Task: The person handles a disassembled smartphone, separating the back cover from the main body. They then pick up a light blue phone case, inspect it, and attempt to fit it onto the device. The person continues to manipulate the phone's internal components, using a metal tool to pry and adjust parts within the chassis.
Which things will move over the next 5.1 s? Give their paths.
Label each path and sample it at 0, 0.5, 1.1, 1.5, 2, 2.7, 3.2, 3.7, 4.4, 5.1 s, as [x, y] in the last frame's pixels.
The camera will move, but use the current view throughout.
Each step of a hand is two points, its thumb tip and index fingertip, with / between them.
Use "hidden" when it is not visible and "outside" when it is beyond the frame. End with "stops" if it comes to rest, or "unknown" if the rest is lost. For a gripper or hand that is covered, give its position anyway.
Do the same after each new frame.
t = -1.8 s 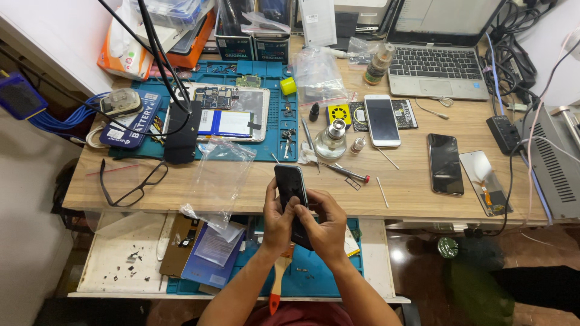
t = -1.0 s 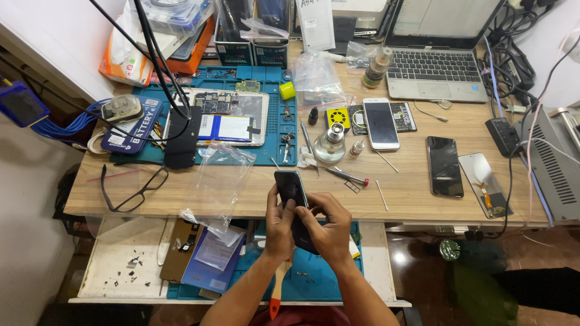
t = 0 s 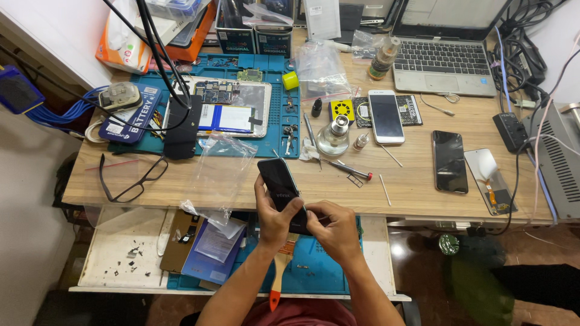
black smartphone body: [285, 196] [283, 194] [274, 191] [273, 189] [270, 191] [271, 190] [275, 189] [272, 187] [272, 189] [303, 196]
left hand: [302, 199]/[268, 170] [300, 196]/[266, 172] [293, 190]/[257, 168] [291, 187]/[257, 168] [276, 186]/[264, 177] [279, 189]/[262, 170] [280, 183]/[271, 178] [272, 177]/[261, 174] [265, 178]/[273, 169] [320, 201]/[283, 169]
right hand: [310, 212]/[302, 207] [315, 223]/[303, 208] [309, 220]/[295, 203] [308, 222]/[297, 204] [305, 222]/[294, 210] [308, 224]/[298, 211] [307, 220]/[301, 208] [303, 215]/[299, 197] [305, 211]/[293, 200] [350, 223]/[350, 195]

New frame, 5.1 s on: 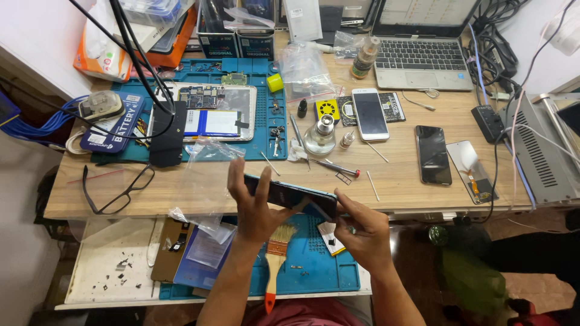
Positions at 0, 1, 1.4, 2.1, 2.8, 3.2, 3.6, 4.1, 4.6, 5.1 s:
black smartphone body: [292, 197] [299, 206] [302, 201] [300, 187] [292, 189] [287, 186] [287, 189] [282, 191] stops
left hand: [309, 200]/[269, 170] [317, 213]/[287, 184] [323, 219]/[293, 185] [318, 211]/[296, 175] [311, 209]/[296, 186] [304, 204]/[290, 183] [305, 204]/[291, 186] [295, 199]/[282, 182] [285, 193]/[283, 181] [274, 190]/[292, 185]
right hand: [339, 220]/[338, 192] [333, 227]/[323, 213] [331, 216]/[327, 205] [320, 207]/[320, 184] [310, 215]/[309, 193] [312, 222]/[305, 198] [315, 225]/[307, 201] [312, 224]/[302, 201] [312, 225]/[300, 211] [308, 226]/[297, 215]

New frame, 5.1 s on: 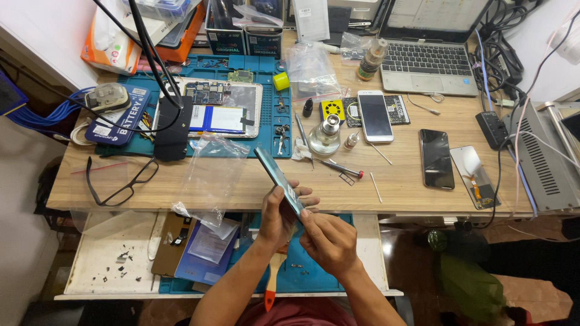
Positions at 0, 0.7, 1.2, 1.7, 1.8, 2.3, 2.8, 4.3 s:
black smartphone body: [286, 193] [304, 210] [308, 216] [309, 216] [309, 216] [305, 225] [314, 207] [310, 200]
light blue phone back cover: [289, 191] [307, 210] [311, 217] [312, 217] [312, 217] [305, 223] [314, 205] [310, 198]
left hand: [279, 188]/[296, 183] [300, 217]/[316, 200] [303, 227]/[320, 207] [302, 217]/[327, 210] [302, 216]/[327, 211] [299, 203]/[331, 231] [293, 216]/[319, 192] [311, 221]/[309, 209]
right hand: [313, 224]/[302, 213] [312, 201]/[322, 163] [320, 202]/[335, 180] [324, 198]/[341, 188] [323, 198]/[342, 190] [333, 242]/[314, 193] [329, 231]/[323, 183] [321, 222]/[319, 193]

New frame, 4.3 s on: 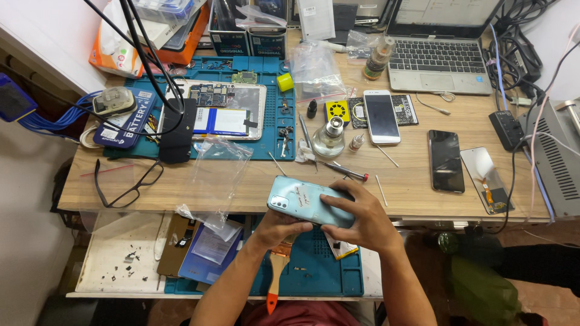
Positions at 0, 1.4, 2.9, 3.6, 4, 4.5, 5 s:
black smartphone body: [312, 204] [309, 208] [312, 216] [304, 211] [303, 210] [295, 214] [295, 211]
light blue phone back cover: [312, 202] [310, 206] [318, 209] [337, 191] [342, 192] [367, 195] [408, 182]
left hand: [312, 226]/[310, 214] [315, 232]/[311, 203] [324, 222]/[318, 203] [297, 211]/[314, 187] [293, 216]/[314, 188] [280, 222]/[309, 187] [280, 218]/[306, 187]
right hand: [323, 226]/[321, 197] [302, 227]/[299, 203] [308, 197]/[300, 186] [339, 182]/[324, 173] [344, 183]/[331, 174] [363, 191]/[355, 172] [391, 193]/[404, 167]

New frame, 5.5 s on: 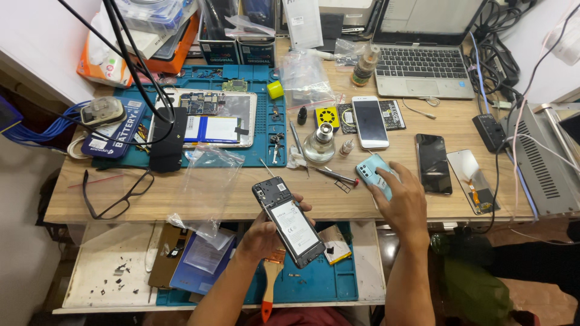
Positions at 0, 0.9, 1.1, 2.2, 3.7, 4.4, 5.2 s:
black smartphone body: [289, 221] [299, 226] [301, 223] [302, 219] [300, 226] stops
left hand: [272, 229]/[302, 196] [294, 231]/[307, 206] [289, 220]/[307, 207] [295, 210]/[305, 199] [297, 208]/[305, 203] [296, 199]/[302, 206] [297, 203]/[299, 208]
right hand: [373, 185]/[377, 170] [307, 205]/[306, 205] [311, 201]/[310, 202] [311, 200]/[304, 191] [309, 207]/[310, 206] [312, 200]/[311, 187] [309, 206]/[308, 185]

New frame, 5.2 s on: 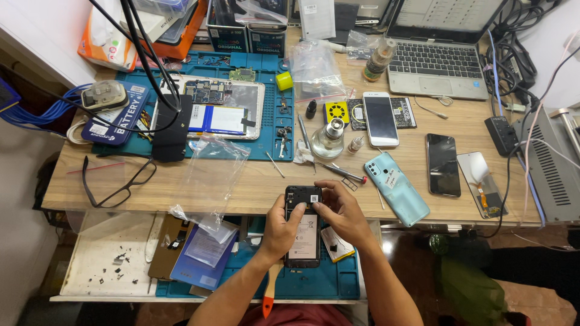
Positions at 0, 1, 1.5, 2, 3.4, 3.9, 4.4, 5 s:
right hand: [316, 204]/[315, 182] [313, 206]/[318, 186] [315, 207]/[316, 185] [314, 211]/[312, 180] [315, 214]/[312, 193] [315, 213]/[313, 195] [315, 214]/[313, 196] [313, 211]/[315, 181]

